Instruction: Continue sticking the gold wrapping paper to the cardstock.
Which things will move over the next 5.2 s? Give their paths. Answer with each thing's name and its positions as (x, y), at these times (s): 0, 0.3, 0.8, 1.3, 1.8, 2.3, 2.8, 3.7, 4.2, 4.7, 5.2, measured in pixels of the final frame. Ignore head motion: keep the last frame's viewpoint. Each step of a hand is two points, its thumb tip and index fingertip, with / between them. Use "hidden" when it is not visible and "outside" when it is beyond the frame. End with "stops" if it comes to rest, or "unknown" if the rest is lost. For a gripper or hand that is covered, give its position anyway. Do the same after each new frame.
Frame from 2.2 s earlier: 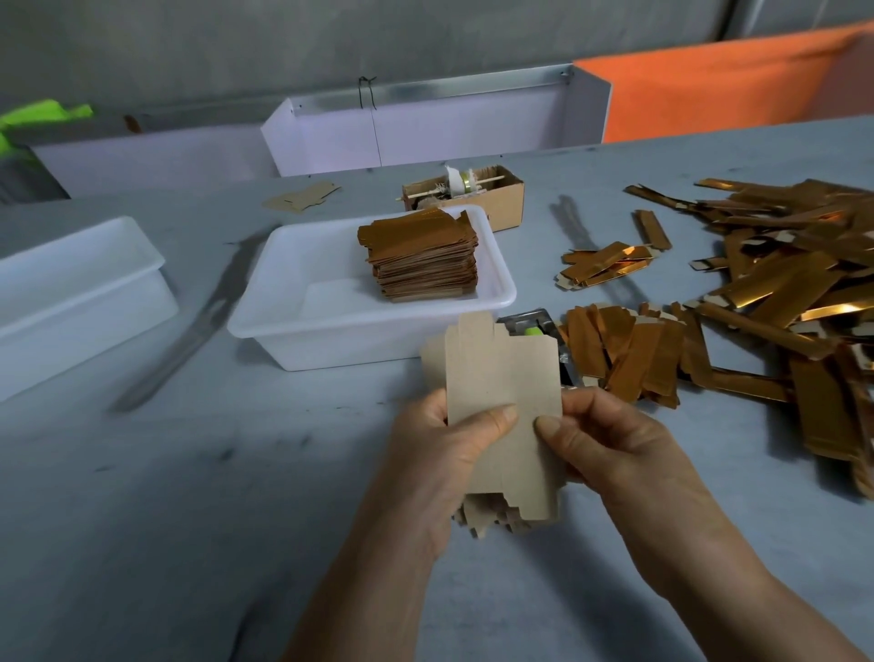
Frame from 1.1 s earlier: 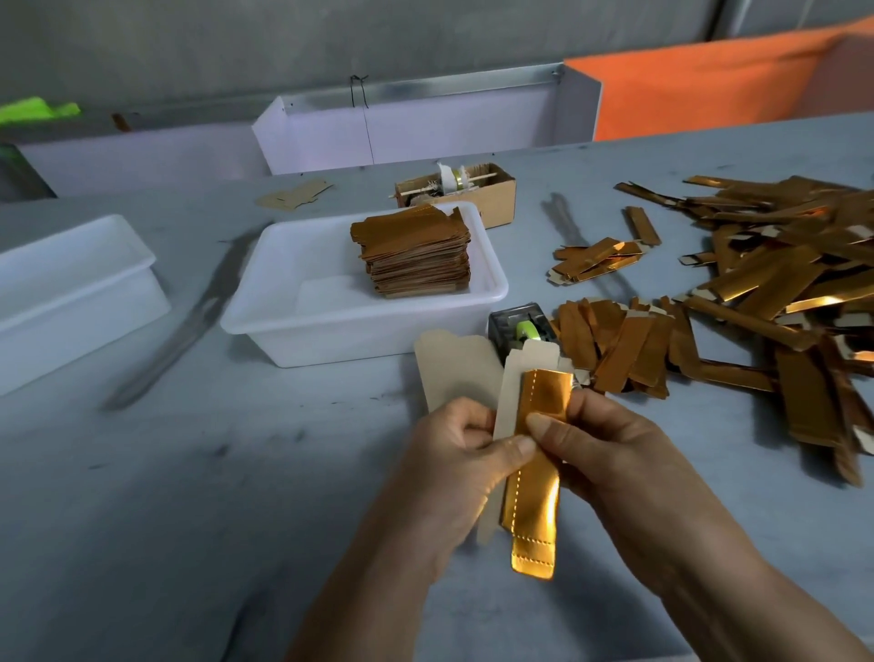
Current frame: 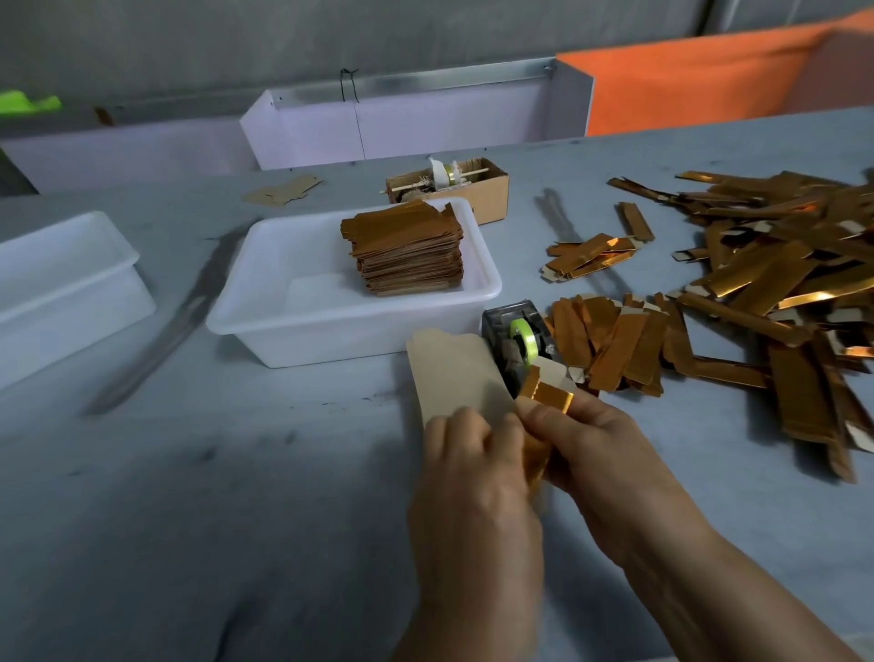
gold foil cardstock box blank: (541, 434) (531, 451) (482, 426) (489, 432) (491, 436) (514, 436) (533, 442) (545, 439) (544, 435) (547, 393) (541, 408)
left hand: (515, 475)/(525, 433) (516, 444)/(517, 438) (467, 422)/(467, 422) (472, 427)/(475, 425) (475, 428)/(479, 428) (497, 425)/(502, 428) (515, 427)/(521, 432) (538, 430)/(541, 424) (535, 414)/(551, 428) (522, 406)/(541, 413) (518, 414)/(531, 411)
right hand: (515, 401)/(508, 413) (525, 388)/(525, 414) (564, 374)/(560, 391) (547, 384)/(551, 405) (565, 376)/(570, 406) (565, 411)/(567, 428) (575, 410)/(571, 412) (551, 423)/(525, 400) (534, 419)/(555, 386) (524, 415)/(570, 383) (527, 420)/(516, 408)

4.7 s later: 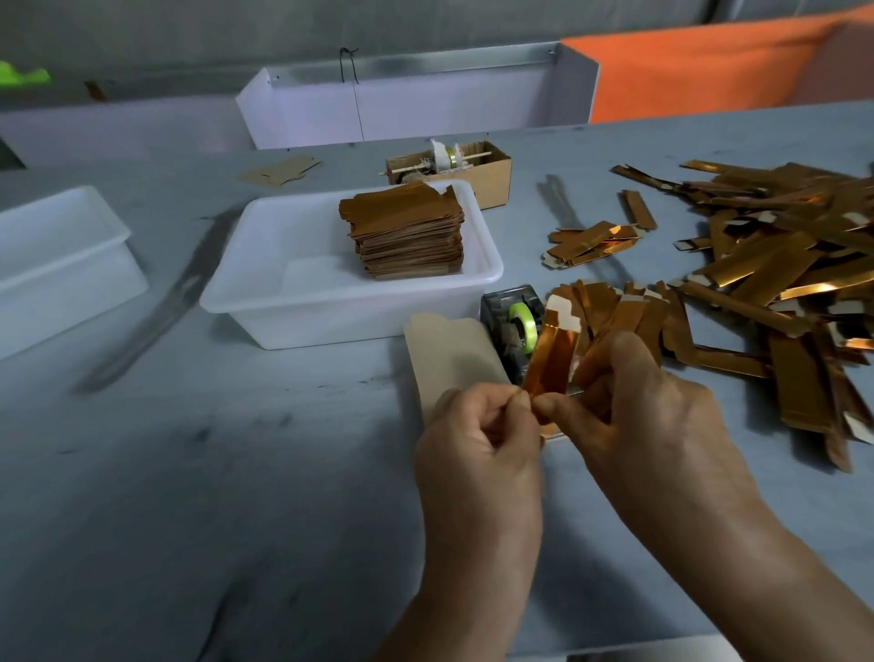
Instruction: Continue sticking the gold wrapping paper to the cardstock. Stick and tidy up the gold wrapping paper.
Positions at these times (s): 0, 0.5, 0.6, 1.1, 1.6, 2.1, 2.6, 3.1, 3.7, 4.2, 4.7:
gold foil cardstock box blank: (550, 375) (544, 391) (542, 395) (638, 335) (639, 333) (641, 330) (641, 330) (641, 330) (641, 330) hidden hidden
gold foil cardstock box blank: (455, 360) (455, 360) (455, 360) (455, 360) (446, 362) (422, 317) (478, 348) (510, 382) (515, 385) (524, 372) (553, 430)
left hand: (524, 390)/(543, 396) (519, 398)/(533, 395) (516, 396)/(510, 378) (460, 397)/(421, 414) (444, 376)/(433, 404) (376, 349)/(385, 370) (520, 388)/(492, 361) (519, 395)/(504, 375) (521, 392)/(508, 380) (519, 387)/(540, 407) (550, 420)/(551, 392)
right hand: (526, 398)/(574, 367) (528, 404)/(517, 392) (532, 401)/(513, 387) (638, 307)/(640, 309) (569, 346)/(567, 325) (543, 362)/(543, 323) (533, 402)/(515, 392) (532, 407)/(534, 398) (527, 416)/(538, 393) (530, 430)/(538, 336) (557, 400)/(524, 393)

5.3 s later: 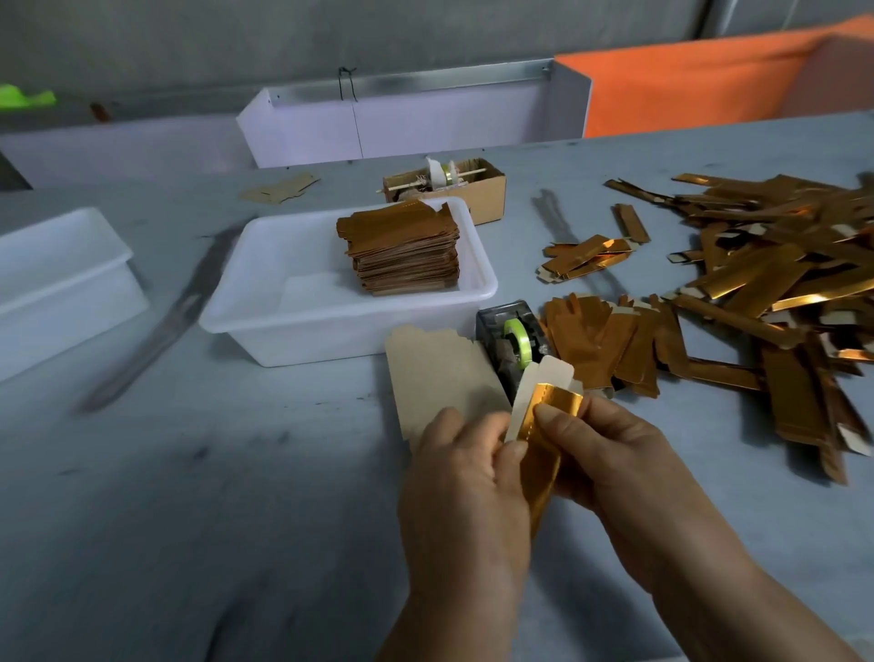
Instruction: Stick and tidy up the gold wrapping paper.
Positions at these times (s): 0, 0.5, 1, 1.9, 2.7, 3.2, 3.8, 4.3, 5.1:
gold foil cardstock box blank: (541, 448) (556, 415) (546, 469) (494, 435) (513, 431) (547, 411) (539, 413) (551, 420) (554, 420)
left hand: (528, 430)/(519, 401) (542, 469)/(541, 451) (528, 456)/(535, 454) (476, 425)/(482, 432) (493, 419)/(505, 423) (531, 390)/(537, 394) (527, 398)/(531, 399) (546, 415)/(546, 411) (537, 414)/(555, 422)
right hand: (540, 407)/(525, 403) (527, 400)/(512, 407) (547, 390)/(526, 425) (542, 386)/(546, 401) (555, 390)/(562, 410) (553, 410)/(559, 421) (597, 406)/(589, 416) (558, 416)/(533, 393) (541, 417)/(563, 382)

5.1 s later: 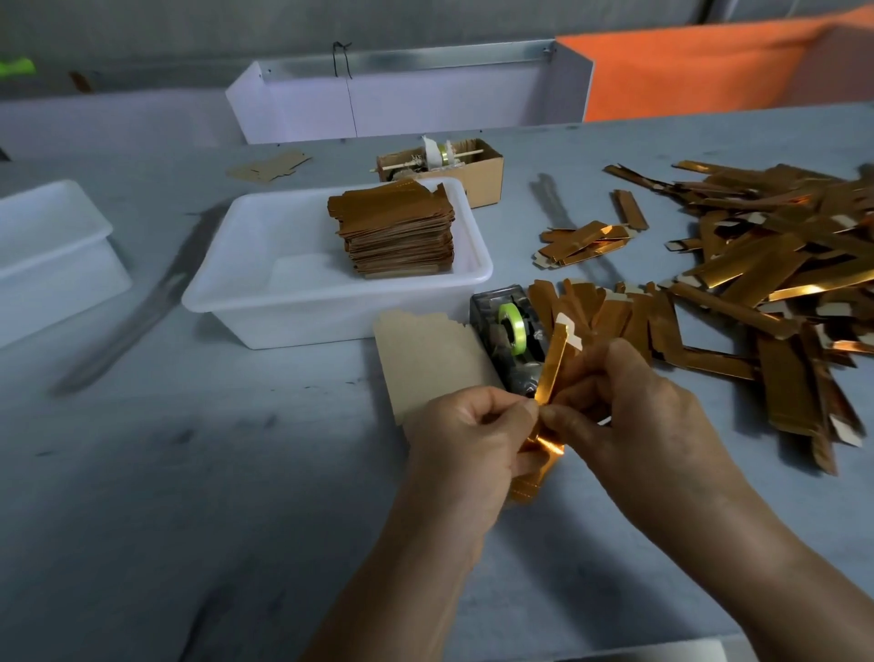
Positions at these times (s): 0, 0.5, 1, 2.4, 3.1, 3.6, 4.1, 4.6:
gold foil cardstock box blank: (549, 407) (544, 372) (544, 423) (626, 332) stops
gold foil cardstock box blank: (432, 363) (432, 363) (432, 363) (484, 326) (481, 402) (492, 399) (522, 428) (531, 388)
left hand: (531, 400)/(549, 409) (521, 381)/(534, 387) (514, 400)/(496, 386) (454, 389)/(452, 394) (509, 405)/(488, 380) (493, 391)/(506, 386) (517, 397)/(510, 402) (504, 450)/(492, 410)
right hand: (536, 404)/(559, 368) (553, 397)/(541, 394) (546, 401)/(523, 390) (536, 372)/(513, 369) (513, 411)/(524, 411) (502, 412)/(500, 401) (529, 403)/(504, 391) (517, 369)/(495, 380)

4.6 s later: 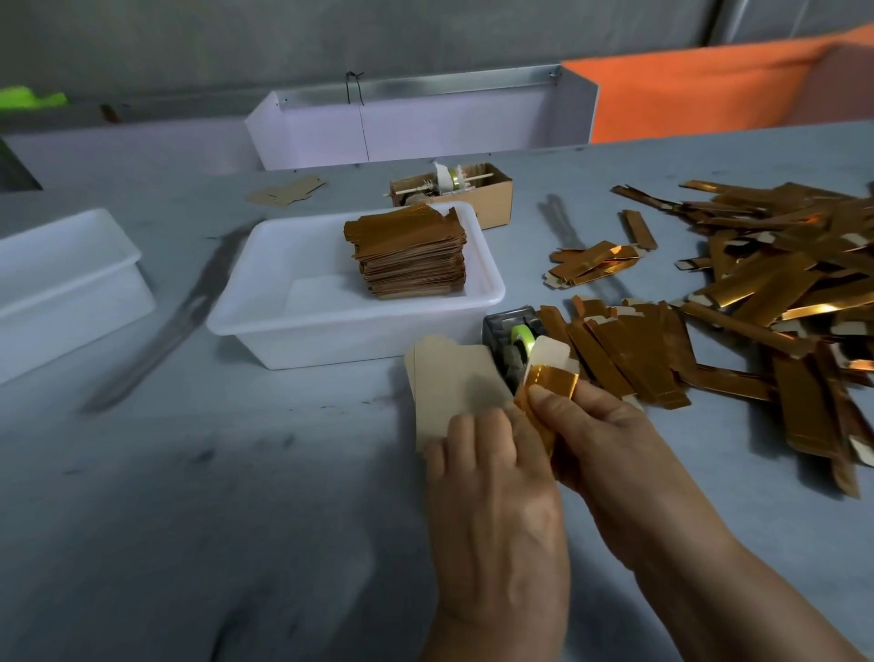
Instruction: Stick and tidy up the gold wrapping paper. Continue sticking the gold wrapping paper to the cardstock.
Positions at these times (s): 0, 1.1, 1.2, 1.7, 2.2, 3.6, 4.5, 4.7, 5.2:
gold foil cardstock box blank: (545, 410) (486, 429) (473, 423) (515, 432) (523, 426) (566, 411) (572, 426) (573, 426) (567, 429)
left hand: (518, 471)/(506, 431) (472, 427)/(478, 423) (458, 419)/(463, 421) (501, 425)/(503, 424) (509, 419)/(512, 418) (556, 395)/(558, 398) (565, 418)/(566, 409) (568, 424)/(571, 410) (549, 415)/(565, 424)
right hand: (531, 391)/(509, 402) (596, 340)/(579, 371) (577, 372)/(574, 385) (552, 391)/(551, 406) (570, 409)/(573, 427) (569, 417)/(573, 429) (578, 424)/(554, 403) (569, 419)/(592, 367) (552, 418)/(576, 387)

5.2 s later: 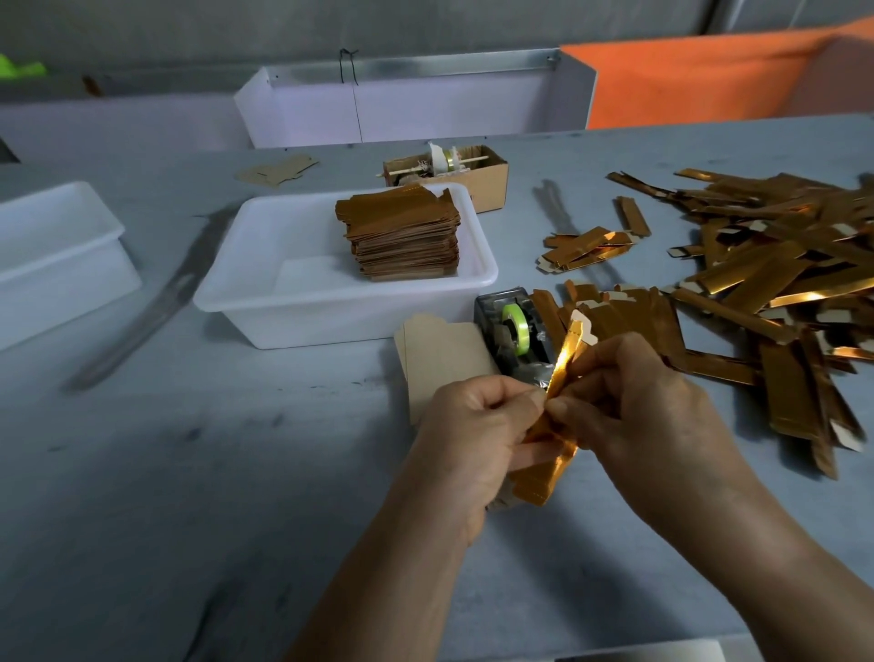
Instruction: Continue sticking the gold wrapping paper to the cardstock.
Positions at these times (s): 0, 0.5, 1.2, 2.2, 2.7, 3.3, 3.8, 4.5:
gold foil cardstock box blank: (557, 407) (574, 345) (551, 304) (564, 306) (509, 311) (492, 353) (578, 312) (616, 314)
gold foil cardstock box blank: (442, 359) (442, 359) (442, 359) (442, 359) (442, 359) (442, 359) (442, 359) (425, 337)
left hand: (540, 394)/(556, 402) (537, 362)/(545, 367) (517, 331)/(524, 323) (528, 311)/(530, 311) (492, 318)/(500, 329) (495, 342)/(498, 357) (455, 358)/(422, 354) (404, 378)/(412, 393)
right hand: (543, 396)/(567, 365) (546, 376)/(574, 354) (535, 349)/(546, 345) (537, 307)/(533, 292) (506, 326)/(495, 313) (492, 355)/(484, 331) (591, 303)/(589, 270) (536, 370)/(522, 347)

